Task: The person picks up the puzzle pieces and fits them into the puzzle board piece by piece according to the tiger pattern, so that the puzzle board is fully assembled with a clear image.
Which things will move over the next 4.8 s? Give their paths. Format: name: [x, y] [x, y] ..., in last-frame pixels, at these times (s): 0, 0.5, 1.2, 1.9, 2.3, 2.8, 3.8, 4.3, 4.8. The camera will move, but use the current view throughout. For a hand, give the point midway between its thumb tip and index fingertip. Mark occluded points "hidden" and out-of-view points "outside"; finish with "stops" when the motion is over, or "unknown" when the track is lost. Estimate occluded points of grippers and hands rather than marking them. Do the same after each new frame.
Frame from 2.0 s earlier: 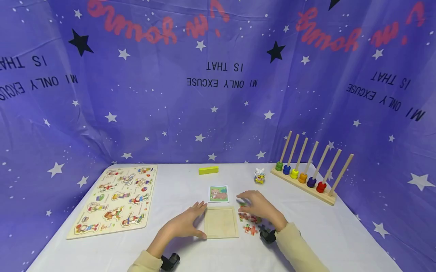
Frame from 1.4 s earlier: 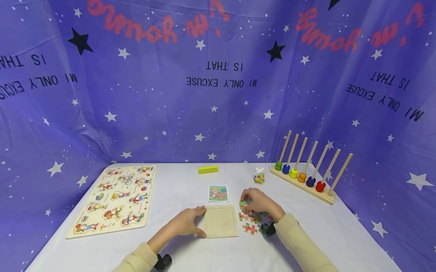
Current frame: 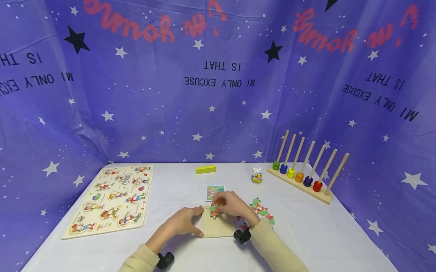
green edge jigsaw piece with orange patch: [256, 202] [256, 202] [256, 202] [256, 202] [256, 202] [257, 202] [259, 201] [259, 202] [247, 201]
right hand: [213, 209] [208, 211] [207, 213] [209, 212] [222, 206] [243, 200] [256, 202] [259, 200] [247, 200]

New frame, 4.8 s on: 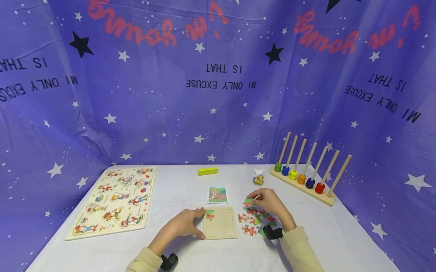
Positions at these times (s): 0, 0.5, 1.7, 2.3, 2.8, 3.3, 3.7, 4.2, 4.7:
green edge jigsaw piece with orange patch: [249, 202] [236, 203] [218, 212] stops
right hand: [248, 201] [236, 203] [217, 211] [217, 212] [217, 213] [217, 215] [219, 212] [235, 203] [248, 203]

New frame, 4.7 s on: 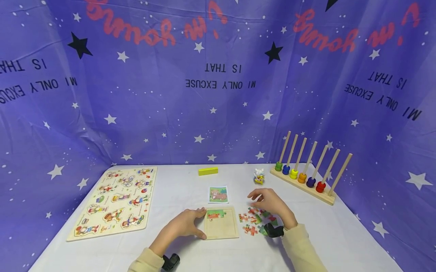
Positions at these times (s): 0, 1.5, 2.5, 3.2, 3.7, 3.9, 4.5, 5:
green corner jigsaw piece with teal leaves: hidden [264, 230] [263, 230] [263, 229] [256, 224] [251, 223] [240, 218] [231, 215]
right hand: [249, 203] [263, 229] [262, 232] [261, 231] [255, 226] [251, 223] [238, 216] [229, 211]

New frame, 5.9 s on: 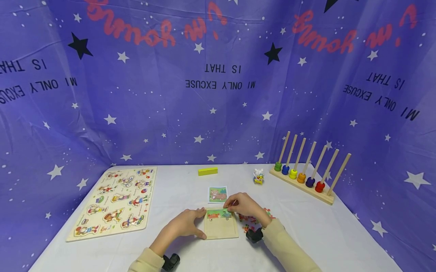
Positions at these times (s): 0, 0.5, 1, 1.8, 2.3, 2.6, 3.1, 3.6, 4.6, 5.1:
right hand: [224, 210] [224, 215] [224, 215] [224, 215] [224, 214] [224, 214] [224, 215] [224, 215] [234, 209] [242, 219]

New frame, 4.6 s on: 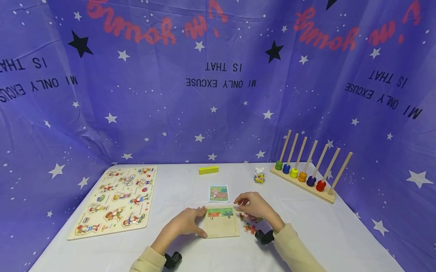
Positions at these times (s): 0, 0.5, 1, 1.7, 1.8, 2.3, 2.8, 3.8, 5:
tiger face jigsaw piece: [244, 216] [245, 217] [246, 215] [238, 212] [234, 212] [219, 217] [213, 219] stops
right hand: [235, 208] [243, 218] [244, 217] [236, 211] [233, 212] [218, 217] [211, 218] [209, 222] [210, 222]

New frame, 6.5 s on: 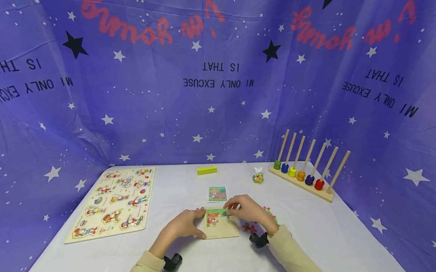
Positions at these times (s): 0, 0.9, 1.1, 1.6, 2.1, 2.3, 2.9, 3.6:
orange tiger body jigsaw piece: [249, 228] [249, 227] [248, 226] [249, 224] [243, 221] [237, 220] [221, 221] [219, 221]
right hand: [225, 212] [245, 229] [246, 230] [247, 229] [238, 219] [233, 218] [218, 217] [217, 217]

